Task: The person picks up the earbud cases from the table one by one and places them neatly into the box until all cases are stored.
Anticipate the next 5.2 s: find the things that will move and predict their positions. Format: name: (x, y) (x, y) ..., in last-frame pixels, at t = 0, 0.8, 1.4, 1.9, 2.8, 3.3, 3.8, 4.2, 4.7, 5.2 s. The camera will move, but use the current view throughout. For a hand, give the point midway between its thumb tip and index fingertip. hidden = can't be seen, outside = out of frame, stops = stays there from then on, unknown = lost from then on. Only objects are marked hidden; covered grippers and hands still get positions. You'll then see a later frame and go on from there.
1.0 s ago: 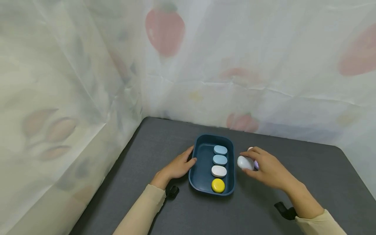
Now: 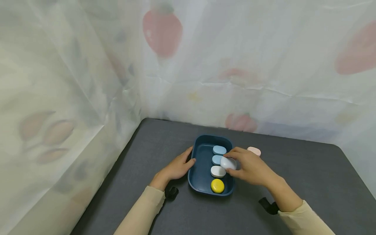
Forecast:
pale gray-blue earbud case: (229, 164) (214, 168) (208, 172) (205, 175) stops
right hand: (221, 164) (207, 168) (200, 172) (197, 176) (195, 178) (196, 178) (197, 175) (202, 172) (212, 164) (224, 160)

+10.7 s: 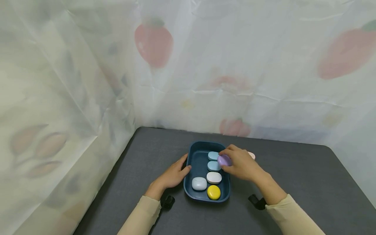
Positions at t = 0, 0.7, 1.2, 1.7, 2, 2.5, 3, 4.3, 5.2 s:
round purple earbud case: (224, 161) (215, 164) (209, 166) (205, 168) (204, 168) (202, 169) stops
right hand: (217, 162) (207, 165) (201, 167) (197, 169) (196, 169) (194, 170) (194, 171) (195, 169) (208, 161)

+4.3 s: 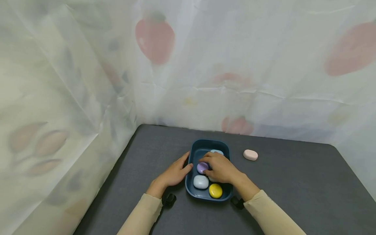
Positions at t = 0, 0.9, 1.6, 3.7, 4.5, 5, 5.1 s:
oval pink earbud case: (250, 155) (250, 155) hidden (250, 154) (248, 153) (241, 150) (240, 149)
right hand: (197, 168) (210, 160) (226, 152) (246, 155) (244, 153) (238, 150) (237, 150)

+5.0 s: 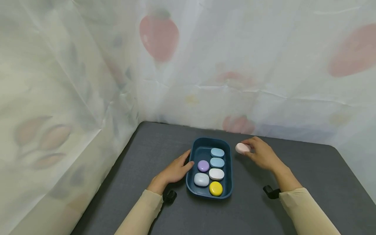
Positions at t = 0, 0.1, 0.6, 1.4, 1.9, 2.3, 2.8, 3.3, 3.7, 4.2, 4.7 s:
oval pink earbud case: (243, 149) (241, 148) (236, 148) (223, 147) (217, 149) (213, 150) (208, 151) (206, 152) (204, 152) stops
right hand: (239, 149) (238, 148) (233, 148) (219, 148) (212, 150) (208, 150) (203, 151) (201, 152) (199, 152) stops

